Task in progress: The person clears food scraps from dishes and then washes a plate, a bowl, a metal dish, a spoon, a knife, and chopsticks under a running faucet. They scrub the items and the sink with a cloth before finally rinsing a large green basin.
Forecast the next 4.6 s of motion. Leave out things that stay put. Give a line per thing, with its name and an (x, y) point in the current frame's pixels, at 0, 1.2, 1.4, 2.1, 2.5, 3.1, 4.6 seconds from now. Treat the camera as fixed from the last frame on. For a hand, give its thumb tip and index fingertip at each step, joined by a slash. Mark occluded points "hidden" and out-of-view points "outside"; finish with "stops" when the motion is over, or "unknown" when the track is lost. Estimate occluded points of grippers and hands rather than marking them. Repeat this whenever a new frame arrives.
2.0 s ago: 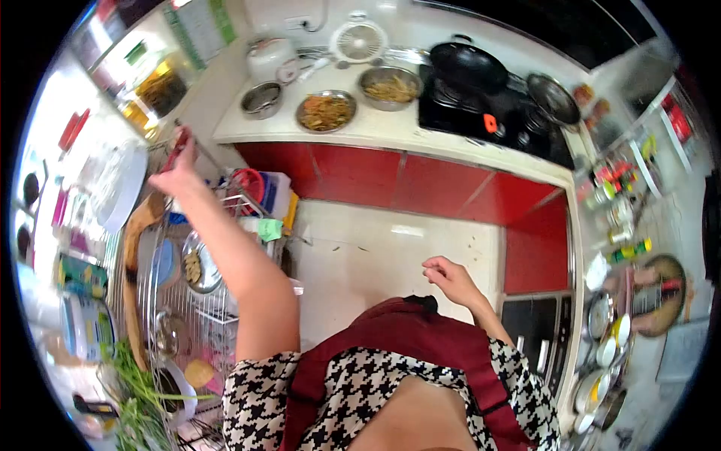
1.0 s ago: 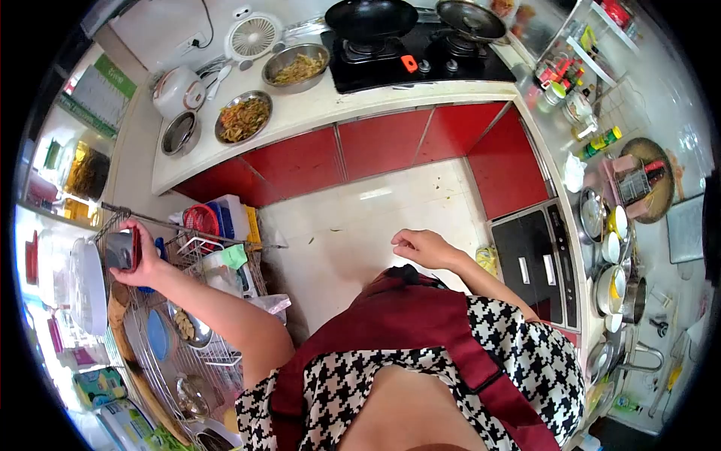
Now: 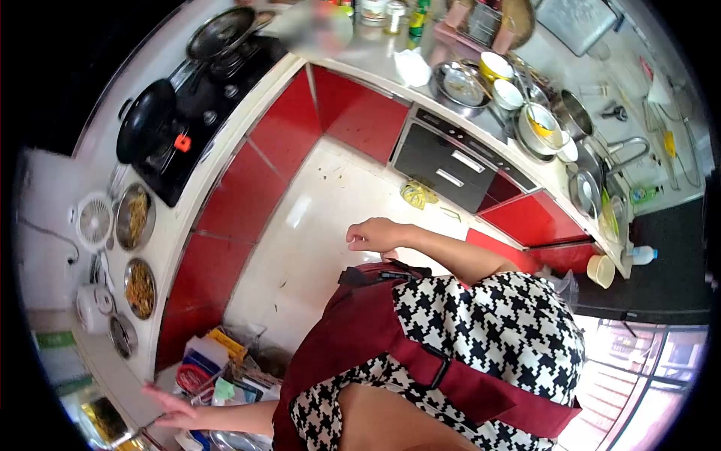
white and yellow duck plate: hidden hidden hidden (620, 218) (620, 218) (623, 218) (645, 236)
black frying pan: hidden hidden hidden (615, 212) (615, 212) (615, 212) (634, 214)
left hand: (155, 421)/(143, 396) (501, 164)/(501, 164) (541, 191)/(540, 190) (617, 194)/(615, 192) (618, 210)/(613, 200) (613, 212)/(608, 206) (632, 197)/(629, 197)
right hand: (352, 249)/(354, 241) (571, 260)/(560, 261) (608, 260)/(596, 260) (636, 259)/(635, 279) (640, 254)/(645, 270) (627, 229)/(628, 227) (652, 240)/(651, 238)

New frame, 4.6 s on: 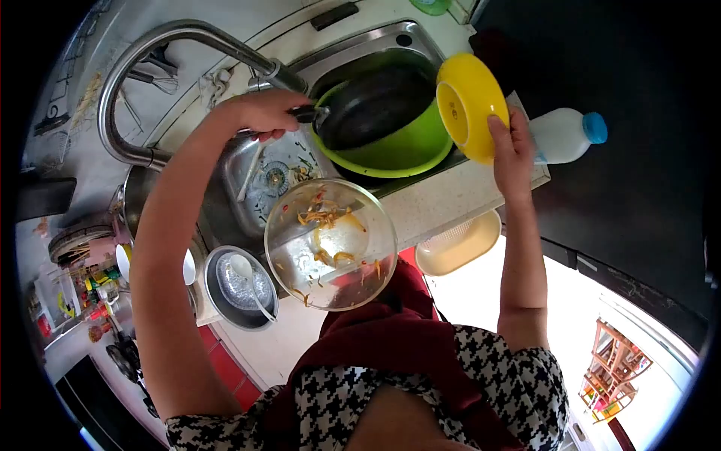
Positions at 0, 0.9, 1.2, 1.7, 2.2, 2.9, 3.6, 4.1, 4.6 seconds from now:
white and yellow duck plate: (472, 107) (396, 120) (381, 123) (386, 124) (386, 124) (386, 124) (386, 124) (386, 124) (370, 124)
black frying pan: (375, 107) (177, 315) (89, 331) (66, 298) (48, 231) (50, 180) (62, 161) stops
left hand: (294, 128)/(307, 119) (121, 392)/(102, 370) unknown
right hand: (494, 118)/(489, 111) (396, 144)/(395, 137) (388, 145)/(391, 141) (79, 331)/(44, 308) unknown

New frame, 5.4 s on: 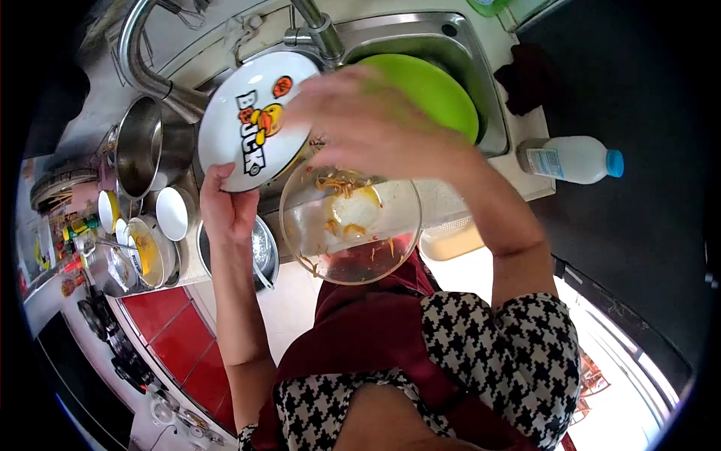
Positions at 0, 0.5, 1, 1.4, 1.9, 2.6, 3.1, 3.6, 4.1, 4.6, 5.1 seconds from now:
white and yellow duck plate: (257, 121) (191, 204) (182, 237) (177, 238) (152, 280) (132, 295) (133, 348) (152, 341) (146, 342) (138, 323) (192, 186)
large green plastic basin: (426, 99) (413, 102) (445, 45) (489, 66) (498, 159) (386, 410) (88, 299) (95, 262) (113, 267) (110, 281) (110, 281)
left hand: (222, 164)/(228, 144) (169, 244)/(174, 225) (156, 272)/(164, 249) (151, 276)/(159, 252) (130, 312)/(136, 287) (122, 329)/(122, 305) (131, 378)/(129, 359) (152, 364)/(154, 351) (145, 363)/(147, 348) (126, 346)/(129, 328) (179, 218)/(176, 195)
right hand: (336, 147)/(312, 117) (441, 98)/(446, 87) outside (610, 57)/(599, 46) (648, 267)/(657, 216) outside (87, 335)/(74, 322) (105, 283)/(100, 280) (131, 286)/(131, 281) (112, 271)/(113, 253) (247, 48)/(272, 19)

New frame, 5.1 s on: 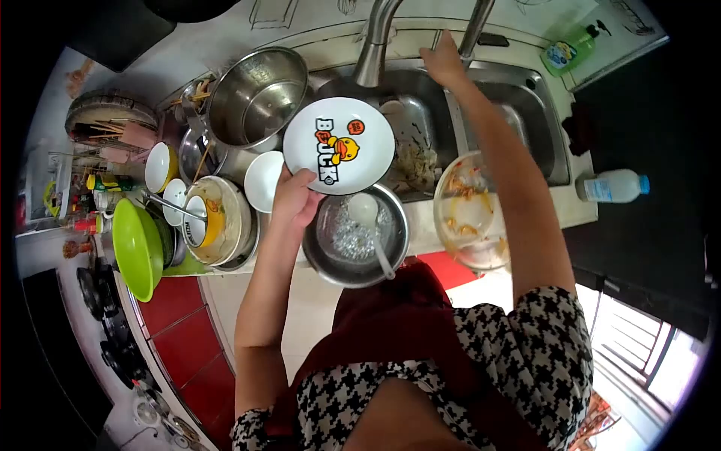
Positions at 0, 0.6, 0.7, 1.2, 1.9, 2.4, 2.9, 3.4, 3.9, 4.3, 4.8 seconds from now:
white and yellow duck plate: (339, 145) (389, 82) (390, 80) (388, 88) (399, 98) (407, 109) (412, 108) (402, 104) stops
steel gooseneck faucet: (381, 17) (381, 17) (381, 17) (381, 17) outside (552, 58) (506, 30) (481, 36) (486, 43) (489, 34) (491, 26)
left hand: (314, 173)/(310, 151) (363, 95)/(359, 88) (367, 90)/(364, 85) (366, 99)/(362, 89) (363, 107)/(365, 105) (388, 113)/(381, 104) (393, 113)/(387, 104) (383, 110)/(377, 104) (382, 113)/(377, 107) (390, 116)/(384, 111) (391, 114)/(384, 108)
right hand: (420, 48)/(440, 36) (438, 58)/(435, 58) (487, 69)/(480, 71) (513, 105)/(511, 106) (421, 77)/(415, 46) (543, 109)/(533, 81) (573, 88)/(577, 87) (556, 66)/(555, 71) (558, 71)/(548, 74) (553, 62)/(545, 63) (555, 88)/(550, 88)

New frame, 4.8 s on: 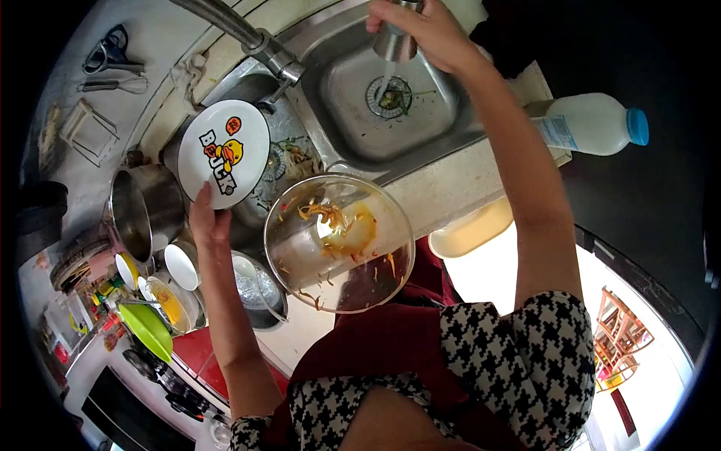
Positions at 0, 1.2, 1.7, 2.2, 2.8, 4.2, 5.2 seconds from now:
white and yellow duck plate: (224, 153) (246, 154) (231, 160) (220, 167) (221, 169) (221, 167) (211, 156)
steel gooseneck faucet: (214, 14) outside stops
clump of green food scraps: (391, 99) (391, 99) (391, 99) (382, 96) (382, 107) (386, 112) (530, 186)
left hand: (207, 183)/(207, 172) (228, 180)/(224, 167) (214, 189)/(213, 177) (205, 196)/(206, 186) (206, 195)/(207, 189) (204, 195)/(207, 188) (203, 201)/(199, 185)
right hand: (372, 11)/(373, 12) (267, 103)/(268, 91) (408, 108)/(405, 89) (385, 108)/(383, 81) (386, 116)/(379, 106) (393, 119)/(387, 112) (530, 198)/(527, 184)

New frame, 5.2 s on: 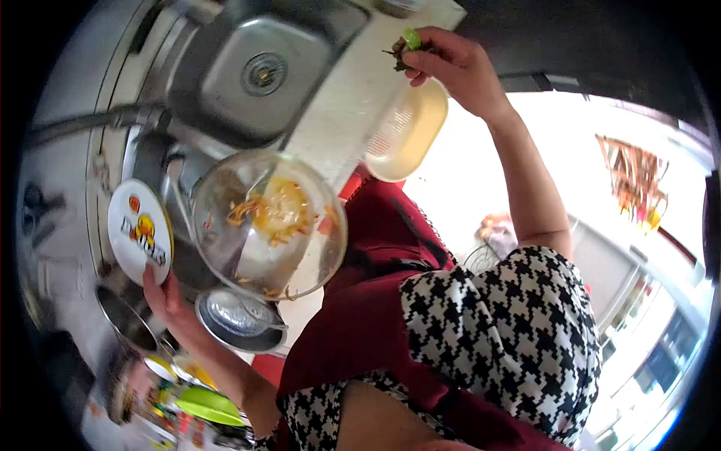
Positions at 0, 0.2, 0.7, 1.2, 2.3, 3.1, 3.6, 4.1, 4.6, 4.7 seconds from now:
white and yellow duck plate: (140, 232) (140, 234) (132, 229) (132, 246) (135, 268) (125, 258) (132, 262) (146, 276) (148, 285) (148, 288)
clump of green food scraps: (407, 50) (509, 108) hidden hidden hidden hidden hidden hidden hidden hidden
left hand: (155, 272)/(147, 262) (164, 275)/(152, 265) (150, 269)/(143, 258) (139, 282)/(138, 270) (142, 299)/(143, 289) (140, 292)/(137, 283) (139, 297)/(138, 285) (150, 309)/(151, 299) (153, 318)/(154, 306) (154, 319)/(155, 308)
right hand: (410, 61)/(401, 51) (501, 114)/(495, 104) (464, 105)/(460, 106) (452, 68)/(458, 66) (257, 43)/(252, 37) (456, 116)/(455, 110) (403, 65)/(404, 52) (265, 93)/(263, 89) (262, 90)/(258, 86) (261, 85)/(256, 82)

